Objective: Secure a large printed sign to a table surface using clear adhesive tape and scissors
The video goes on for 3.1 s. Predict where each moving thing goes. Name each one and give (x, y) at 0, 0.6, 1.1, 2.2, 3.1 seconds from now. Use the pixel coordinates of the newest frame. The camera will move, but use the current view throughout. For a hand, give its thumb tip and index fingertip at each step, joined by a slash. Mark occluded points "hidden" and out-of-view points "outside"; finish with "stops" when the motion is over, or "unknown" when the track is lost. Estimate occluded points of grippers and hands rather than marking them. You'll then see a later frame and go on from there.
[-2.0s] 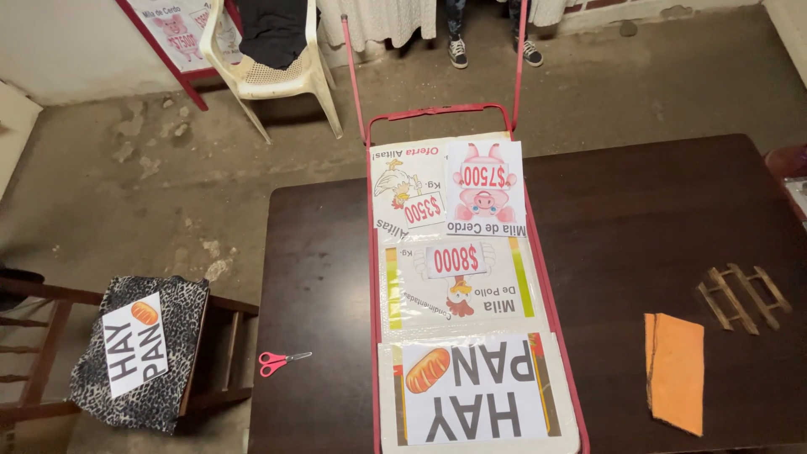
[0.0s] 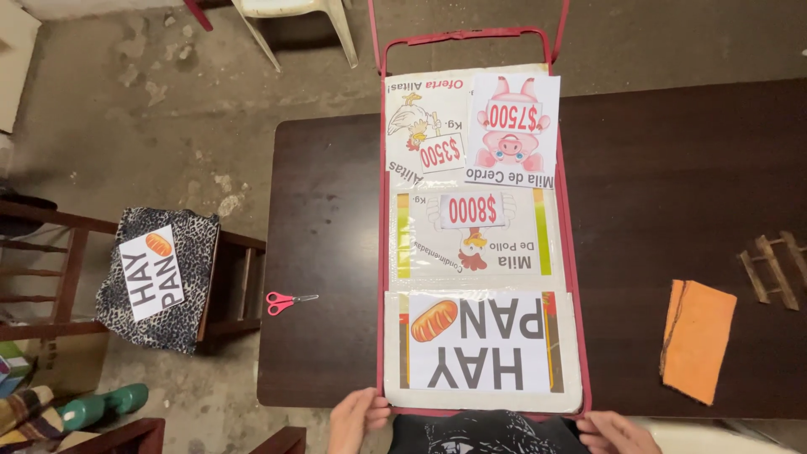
left hand: (371, 390)/(381, 393) (379, 373)/(377, 384) stops
right hand: (596, 414)/(584, 415) (590, 390)/(591, 392) (594, 389)/(597, 398) (592, 388)/(591, 394) (589, 390)/(590, 391)

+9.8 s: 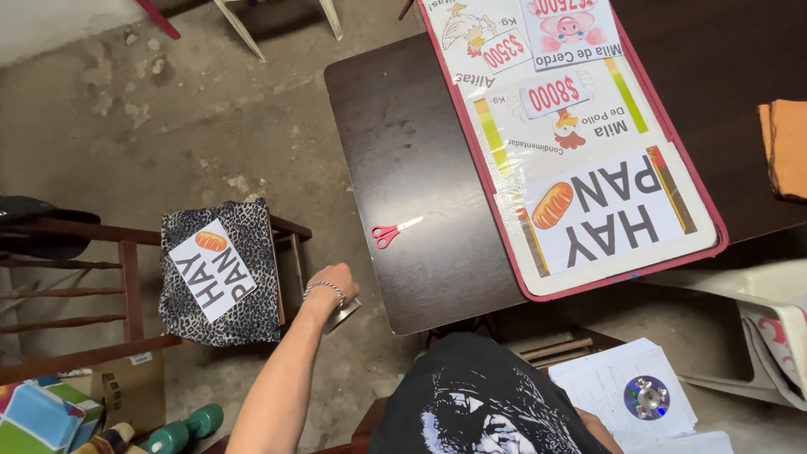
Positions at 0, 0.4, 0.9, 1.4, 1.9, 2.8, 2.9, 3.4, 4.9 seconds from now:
roll of clear tape: (343, 313) (344, 363) (389, 342) (407, 354) (408, 366) (488, 309) (522, 288) (685, 225) (554, 176)
left hand: (354, 288)/(345, 286) (349, 327)/(348, 338) (384, 312)/(389, 313) (410, 324)/(415, 324) (414, 340)/(414, 330) (481, 323)/(476, 296) (512, 296)/(506, 270) (646, 155)/(601, 111) (543, 200)/(537, 176)

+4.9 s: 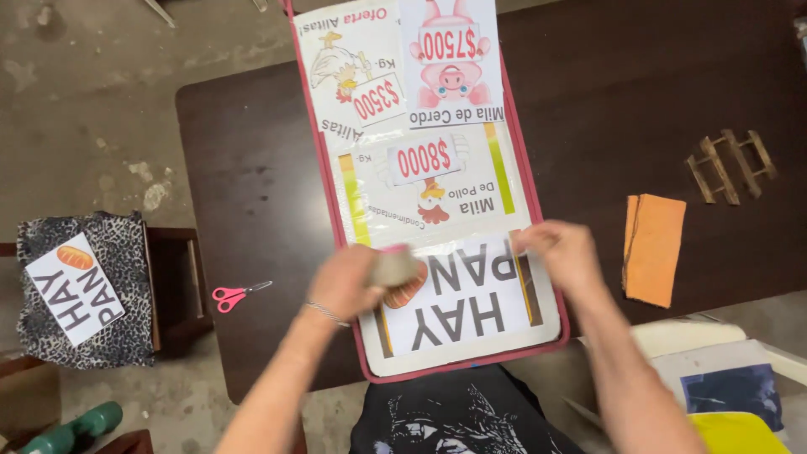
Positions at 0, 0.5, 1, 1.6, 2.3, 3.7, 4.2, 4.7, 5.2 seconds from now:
red-handled scissors: (238, 294) (238, 294) (238, 294) (238, 294) (238, 294) (238, 294) (238, 294) (256, 309) outside
roll of clear tape: (393, 267) (333, 240) (357, 334) outside outside outside outside outside outside
left hand: (378, 293)/(374, 267) (333, 262)/(329, 232) (372, 332)/(358, 330) outside outside outside outside outside outside
right hand: (518, 241)/(520, 237) (535, 197)/(536, 192) (538, 172)/(539, 174) (287, 274)/(293, 267) (254, 355)/(263, 333) (265, 391)/(266, 381) (289, 371)/(288, 335) (256, 328)/(252, 309) outside

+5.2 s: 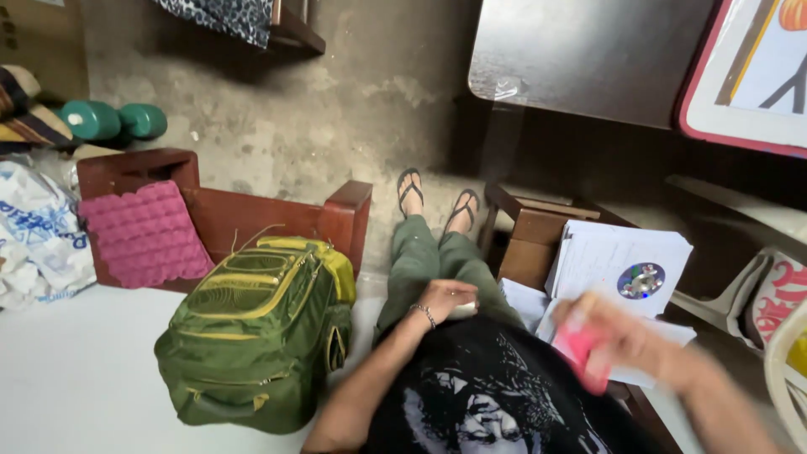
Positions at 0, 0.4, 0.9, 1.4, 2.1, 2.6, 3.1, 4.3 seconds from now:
red-handled scissors: (577, 347) (532, 392) (556, 426) (555, 331) (503, 298) (495, 293) (494, 300) (593, 66)
roll of clear tape: (463, 308) (459, 311) (457, 315) (462, 317) (462, 327) (460, 323) (453, 325) (469, 288)
left hand: (476, 298)/(477, 290) (470, 299)/(472, 291) (471, 302)/(471, 293) (481, 308)/(479, 294) (479, 313)/(478, 299) (476, 312)/(477, 299) (469, 314)/(469, 302) (479, 269)/(483, 263)
right hand: (604, 334)/(567, 331) (545, 425)/(532, 384) (586, 441)/(542, 426) (557, 356)/(542, 340) (520, 320)/(499, 299) (514, 318)/(495, 298) (511, 318)/(490, 304) (614, 97)/(614, 101)

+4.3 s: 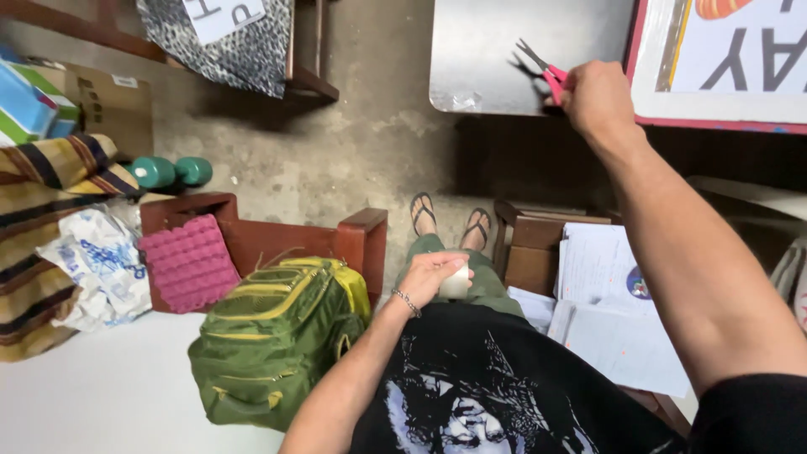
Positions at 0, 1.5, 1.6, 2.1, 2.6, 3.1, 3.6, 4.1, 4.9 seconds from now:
red-handled scissors: (549, 73) (538, 53) stops
roll of clear tape: (455, 281) (461, 164) (478, 134) outside outside outside (564, 106) (426, 201) (462, 315)
left hand: (462, 262)/(468, 258) (473, 167)/(467, 95) (495, 161)/(479, 67) outside outside outside (587, 105)/(575, 96) (443, 206)/(443, 190) (474, 296)/(477, 293)
right hand: (566, 96)/(567, 99) (471, 146)/(489, 117) (497, 119)/(504, 113) outside outside outside outside outside (520, 102)/(529, 94)

